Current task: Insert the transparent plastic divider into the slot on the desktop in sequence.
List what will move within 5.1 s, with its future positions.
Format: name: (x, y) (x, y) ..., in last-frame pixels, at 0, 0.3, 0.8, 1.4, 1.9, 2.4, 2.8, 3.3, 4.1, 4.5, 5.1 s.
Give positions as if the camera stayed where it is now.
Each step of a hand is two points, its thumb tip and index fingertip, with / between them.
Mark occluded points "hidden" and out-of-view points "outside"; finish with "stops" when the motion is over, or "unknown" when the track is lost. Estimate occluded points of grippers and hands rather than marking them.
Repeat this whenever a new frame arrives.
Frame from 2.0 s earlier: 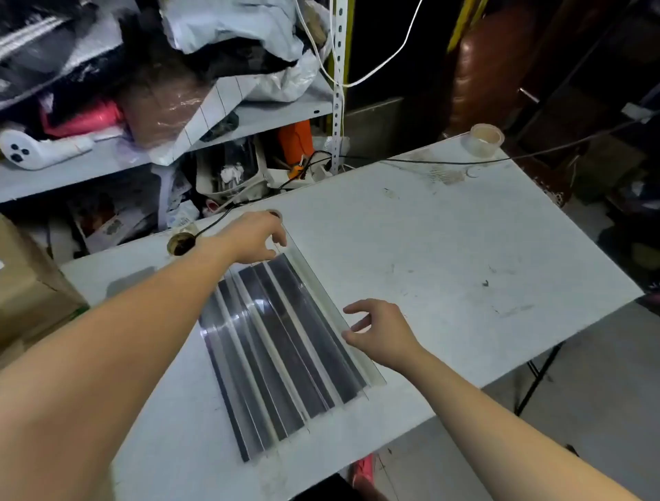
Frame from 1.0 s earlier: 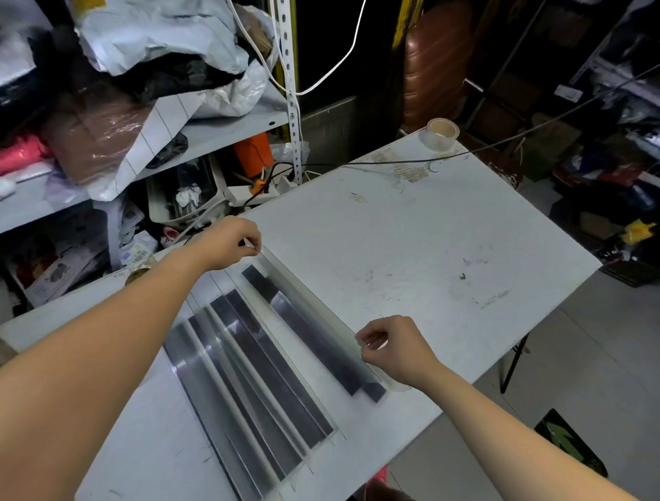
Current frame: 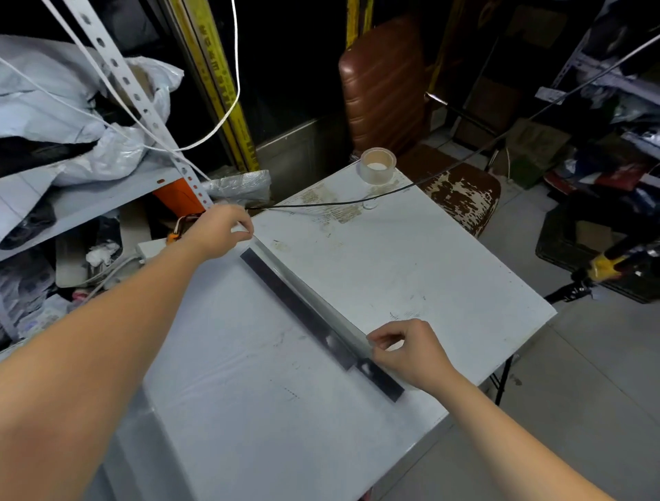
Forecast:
clear plastic divider with black strip: (322, 313) (343, 294) (367, 285) stops
clear plastic divider with black strip: (152, 458) (152, 458) (152, 458) (152, 458) (152, 458) (152, 458) (152, 458) (152, 458) (152, 458) (150, 454) (188, 421)
left hand: (250, 235)/(252, 235) (280, 212)/(282, 212) (313, 199)/(317, 201) (316, 199)/(320, 200) (318, 201)/(321, 198) (274, 211)/(269, 185) (136, 306)/(122, 285) (3, 451)/outside (77, 384)/(82, 367) (86, 371)/(84, 374) (132, 316)/(131, 317)
right hand: (376, 354)/(368, 344) (397, 337)/(390, 326) (418, 331)/(412, 321) (414, 327)/(410, 320) (415, 329)/(410, 320) (360, 312)/(362, 275) (251, 341)/(252, 289) (159, 438)/(154, 381) outside/(147, 469) outside/(169, 494) outside/(214, 496)

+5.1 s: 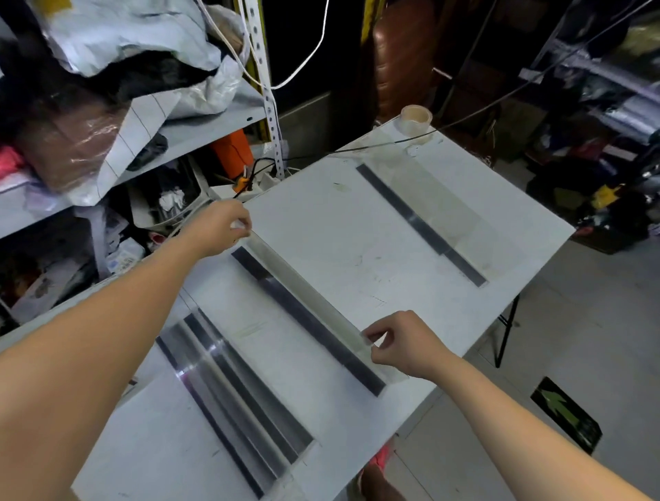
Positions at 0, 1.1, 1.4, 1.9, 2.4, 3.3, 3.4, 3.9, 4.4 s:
clear plastic divider with black strip: (312, 312) (363, 254) (361, 252) (362, 251) (368, 248) (366, 263) stops
left hand: (248, 232)/(247, 231) (314, 179)/(313, 173) (312, 179)/(312, 172) (310, 177)/(310, 171) (315, 175)/(315, 169) (217, 214)/(203, 200) (200, 232)/(182, 222) (165, 299)/(162, 274) (181, 316)/(177, 304)
right hand: (383, 354)/(364, 349) (422, 290)/(408, 283) (417, 292)/(404, 282) (417, 292)/(406, 282) (422, 290)/(409, 280) (335, 254)/(326, 218) (316, 261)/(306, 222) (240, 333)/(231, 296) (254, 379)/(247, 360)

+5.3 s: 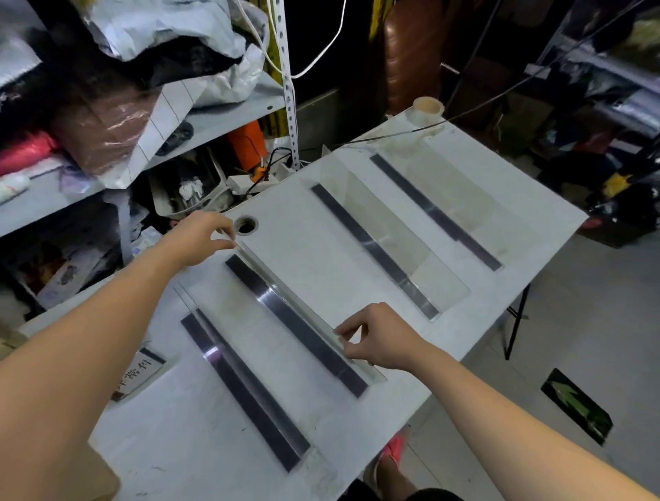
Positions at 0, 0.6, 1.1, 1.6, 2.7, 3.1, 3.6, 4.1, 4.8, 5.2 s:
clear plastic divider with black strip: (300, 318) (331, 293) (341, 286) (344, 279) (329, 293) (328, 293) (323, 301) stops
left hand: (234, 247)/(231, 243) (268, 214)/(264, 212) (278, 202)/(277, 200) (277, 196)/(278, 194) (264, 203)/(263, 201) (267, 201)/(267, 194) (243, 196)/(242, 179) (156, 248)/(131, 242) (193, 345)/(191, 304) (178, 341)/(185, 330)
right hand: (351, 349)/(336, 341) (390, 327)/(378, 322) (398, 317)/(383, 312) (399, 317)/(399, 315) (380, 339)/(365, 331) (378, 336)/(366, 324) (364, 313)/(361, 291) (284, 297)/(277, 260) (241, 371)/(231, 331) (260, 388)/(249, 355)

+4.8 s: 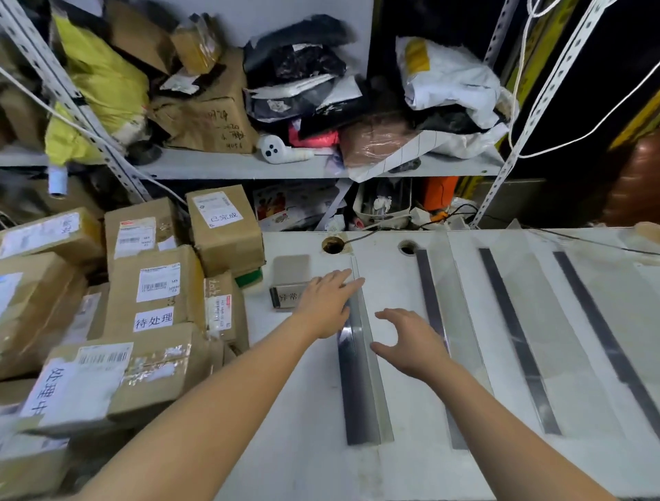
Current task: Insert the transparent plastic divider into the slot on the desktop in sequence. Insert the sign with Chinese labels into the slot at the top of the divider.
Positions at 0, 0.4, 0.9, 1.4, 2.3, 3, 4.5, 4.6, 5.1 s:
clear plastic divider with black strip: (361, 356) (361, 356) (354, 350) (352, 338) (357, 335) (361, 339) (364, 344) stops
left hand: (348, 301)/(361, 274) (336, 293)/(343, 289) (332, 274)/(338, 280) (336, 255)/(338, 258) (346, 241)/(347, 239) (355, 240)/(356, 238) (361, 242)/(365, 237) (361, 242)/(368, 232) (313, 245)/(311, 234)
right hand: (372, 338)/(376, 308) (375, 361)/(376, 334) (386, 394)/(379, 367) (383, 396)/(373, 367) (385, 399)/(379, 370) (378, 404)/(377, 374) (376, 395)/(378, 372) (376, 390)/(381, 368) (378, 325)/(385, 295)

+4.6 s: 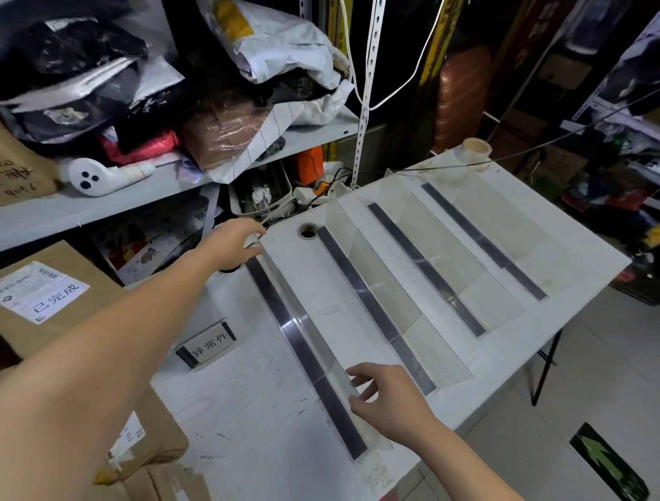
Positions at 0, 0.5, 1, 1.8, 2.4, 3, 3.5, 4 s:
small sign labeled 异常件: (206, 344) (206, 344) (206, 344) (206, 342) (221, 310) (224, 291) (238, 257) (306, 237)
small sign labeled 待处理: hidden hidden hidden hidden (207, 344) (189, 331) (184, 313) (240, 295)
left hand: (262, 249)/(263, 234) (208, 278)/(199, 265) (170, 337)/(160, 325) (175, 352)/(163, 341) (197, 347)/(191, 339) (186, 334)/(181, 338) (170, 310)/(172, 300) (228, 289)/(231, 296)
right hand: (349, 396)/(342, 370) (322, 332)/(314, 296) (247, 310)/(225, 279) (214, 329)/(208, 328) (228, 297)/(221, 300) (231, 275)/(224, 275) (245, 240)/(239, 233) (315, 220)/(309, 210)

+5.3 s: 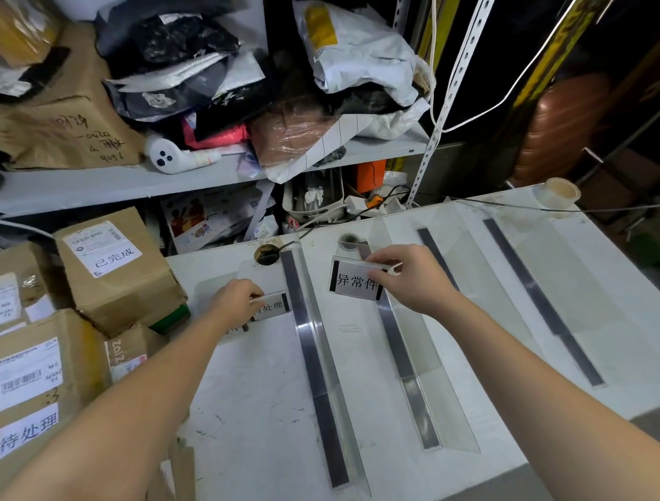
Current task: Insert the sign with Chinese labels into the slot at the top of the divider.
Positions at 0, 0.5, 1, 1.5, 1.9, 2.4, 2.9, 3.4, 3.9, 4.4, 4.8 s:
small sign labeled 异常件: (357, 280) (397, 281) (514, 256) (550, 245) (507, 257) (500, 258) stops
small sign labeled 处理中: (233, 331) (233, 331) (233, 331) (233, 331) (233, 331) (233, 331) (233, 331) (233, 331) (226, 329) (220, 327) (211, 294)
left hand: (263, 302)/(262, 298) (277, 269)/(265, 260) (377, 245)/(349, 232) (432, 233)/(400, 228) (401, 242)/(371, 233) (378, 245)/(349, 234) (280, 273)/(257, 249) (196, 337)/(197, 321) (206, 327)/(216, 325) (217, 319)/(210, 324) (211, 285)/(205, 285)
right hand: (372, 271)/(368, 261) (410, 267)/(401, 261) (518, 245)/(509, 238) (554, 236)/(545, 235) (511, 250)/(504, 250) (506, 241)/(498, 230) (455, 228)/(454, 206) (305, 280)/(306, 247) (262, 308)/(257, 287) (261, 306)/(253, 287) (251, 293)/(244, 274)

